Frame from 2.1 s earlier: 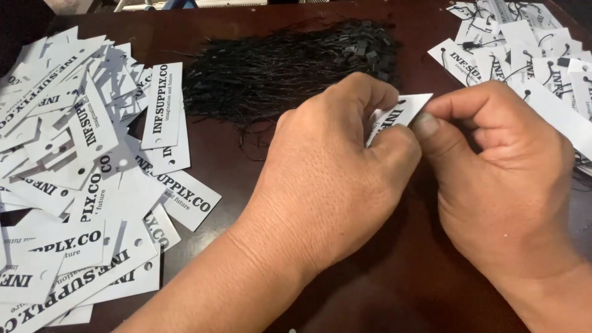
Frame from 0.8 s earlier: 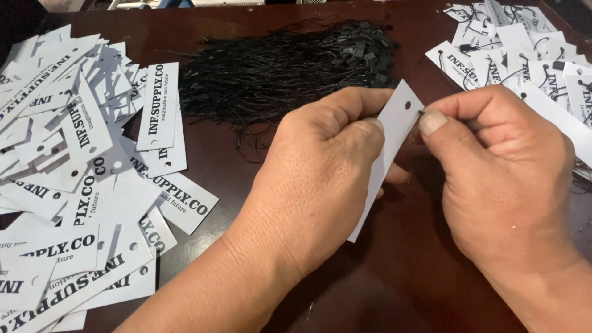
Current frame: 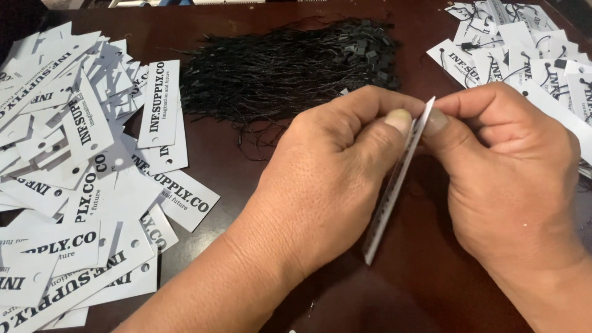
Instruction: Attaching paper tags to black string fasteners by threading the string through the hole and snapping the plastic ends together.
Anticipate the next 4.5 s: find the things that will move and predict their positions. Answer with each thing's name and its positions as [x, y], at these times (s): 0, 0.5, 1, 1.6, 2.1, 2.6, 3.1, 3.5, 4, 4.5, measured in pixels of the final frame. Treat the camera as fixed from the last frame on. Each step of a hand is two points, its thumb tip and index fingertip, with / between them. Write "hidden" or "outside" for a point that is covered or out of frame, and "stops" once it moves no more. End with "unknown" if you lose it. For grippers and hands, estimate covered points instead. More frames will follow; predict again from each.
white paper tag: [400, 180] [440, 202] [438, 159] [503, 135] [573, 115] outside [589, 118] stops
black string fastener: hidden hidden [428, 106] [486, 103] [573, 116] [540, 144] [577, 114] stops
black string fastener: hidden hidden hidden hidden [371, 197] [371, 197] [371, 197] [371, 197] [371, 197] [394, 181]
left hand: [401, 118]/[432, 125] [404, 137]/[380, 143] [360, 91]/[354, 111] [376, 121]/[378, 130] [490, 243]/[492, 237] [454, 192]/[462, 187] [323, 68]/[333, 63] [240, 42]/[249, 38] [270, 54]/[279, 55] [350, 98]/[359, 86]
right hand: [417, 106]/[430, 112] [419, 130]/[402, 134] [449, 108]/[445, 110] [506, 108]/[529, 71] [590, 108]/[591, 82] outside/[585, 109] outside [417, 155]/[404, 146] [363, 170]/[369, 163] [403, 144]/[415, 156]

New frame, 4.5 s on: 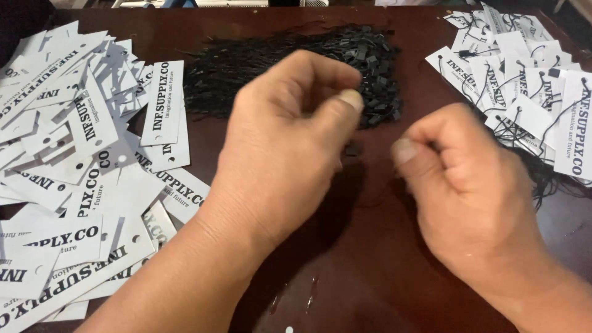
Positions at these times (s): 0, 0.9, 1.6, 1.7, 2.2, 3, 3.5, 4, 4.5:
black string fastener: [393, 180] [428, 109] [432, 100] [432, 99] [439, 103] [451, 111] [429, 130] [411, 146] [417, 148]
left hand: [353, 99]/[361, 88] [324, 100]/[321, 111] [273, 78]/[277, 80] [272, 73]/[276, 75] [437, 141]/[467, 99] [477, 189]/[479, 116] [441, 150]/[452, 104] [401, 147]/[411, 116] [415, 148]/[402, 165]
right hand: [403, 145]/[414, 157] [479, 117]/[488, 98] [495, 119]/[498, 100] [494, 118]/[496, 102] [432, 154]/[443, 112] [424, 168]/[436, 115] [427, 142]/[425, 126] [415, 139]/[418, 141] [414, 143]/[414, 155]

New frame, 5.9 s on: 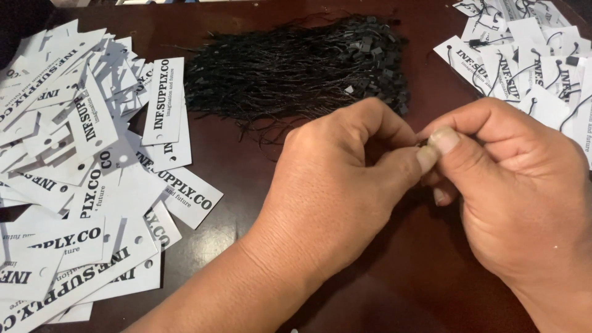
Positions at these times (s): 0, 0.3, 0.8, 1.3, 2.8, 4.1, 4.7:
white paper tag: hidden hidden hidden hidden [200, 134] [386, 185] [404, 211]
black string fastener: [423, 143] [421, 149] [408, 172] [398, 190] [400, 192] [413, 186] [423, 189]
left hand: [429, 149]/[412, 167] [411, 140]/[397, 174] [401, 134]/[375, 174] [141, 94]/[143, 104] [202, 133]/[203, 100] [382, 144]/[403, 124] [411, 180]/[430, 145]
right hand: [431, 129]/[424, 147] [428, 140]/[424, 117] [402, 154]/[411, 151] [407, 143]/[408, 152] [412, 139]/[410, 150] [433, 130]/[436, 137] [423, 138]/[428, 145]

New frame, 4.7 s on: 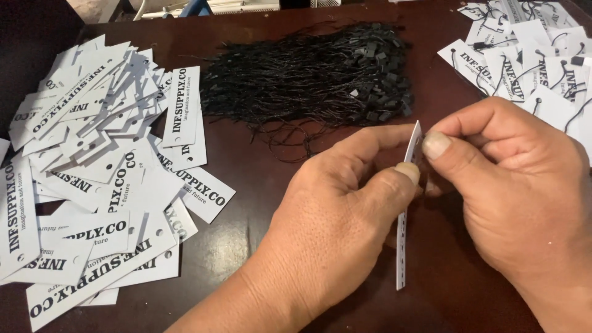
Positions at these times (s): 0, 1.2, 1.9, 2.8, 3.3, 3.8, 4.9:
white paper tag: [406, 203] [422, 234] [429, 176] [571, 125] outside outside outside
black string fastener: [427, 185] hidden [392, 135] [534, 145] [562, 153] [538, 152] [520, 156]
left hand: [411, 173]/[432, 141] [403, 160]/[387, 164] [352, 135]/[357, 149] [439, 216]/[421, 227] [469, 229]/[448, 232] [425, 196]/[413, 217] [386, 145]/[382, 166]
right hand: [427, 136]/[432, 143] [422, 166]/[400, 163] [435, 136]/[433, 125] [577, 123]/outside unknown

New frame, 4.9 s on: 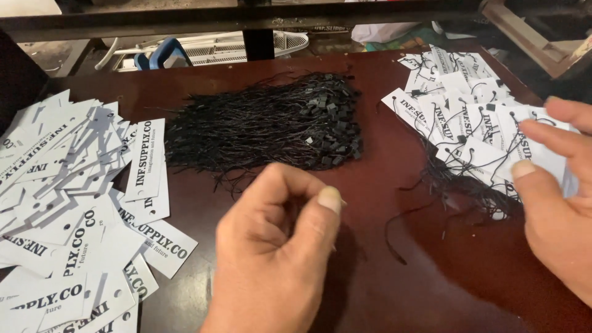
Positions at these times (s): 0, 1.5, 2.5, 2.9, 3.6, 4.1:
black string fastener: hidden [304, 201] [356, 162] [335, 178] [307, 193] [315, 199]
left hand: [331, 193]/[328, 212] [273, 184]/[275, 193] [241, 155]/[251, 154] [264, 177]/[271, 158] [322, 219]/[276, 116] [327, 203]/[325, 203]
right hand: [510, 171]/[508, 130] [317, 190]/[332, 198] [423, 136]/[421, 126] [401, 141]/[404, 126] [313, 217]/[311, 225] [319, 207]/[323, 209]

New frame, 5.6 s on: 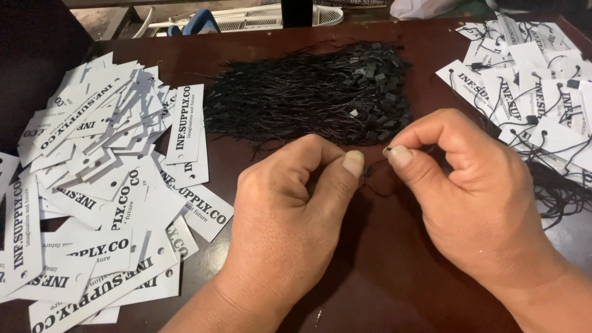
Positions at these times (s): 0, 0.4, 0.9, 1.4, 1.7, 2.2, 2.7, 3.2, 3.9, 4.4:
black string fastener: [374, 174] [377, 176] [379, 177] [378, 178] [379, 177] [378, 177] [376, 175] [375, 175] [400, 140] [391, 150]
white paper tag: [81, 113] [81, 113] [99, 101] [109, 104] [116, 113] [165, 107] [229, 99] [226, 72] [381, 157] [375, 157]
left hand: [355, 157]/[348, 186] [271, 107]/[275, 115] [93, 115]/[69, 110] [124, 113]/[89, 120] [124, 118]/[93, 117] [173, 114]/[158, 104] [232, 103]/[216, 98] [229, 88]/[237, 66] [366, 175]/[388, 187] [389, 164]/[395, 161]
right hand: [397, 151]/[400, 156] [402, 148]/[402, 152] [405, 147]/[406, 150] [406, 146]/[404, 152] [404, 143]/[405, 147] [404, 143]/[405, 151] [398, 153]/[400, 157] [400, 151]/[401, 158] [408, 146]/[416, 150] [402, 155]/[402, 161]

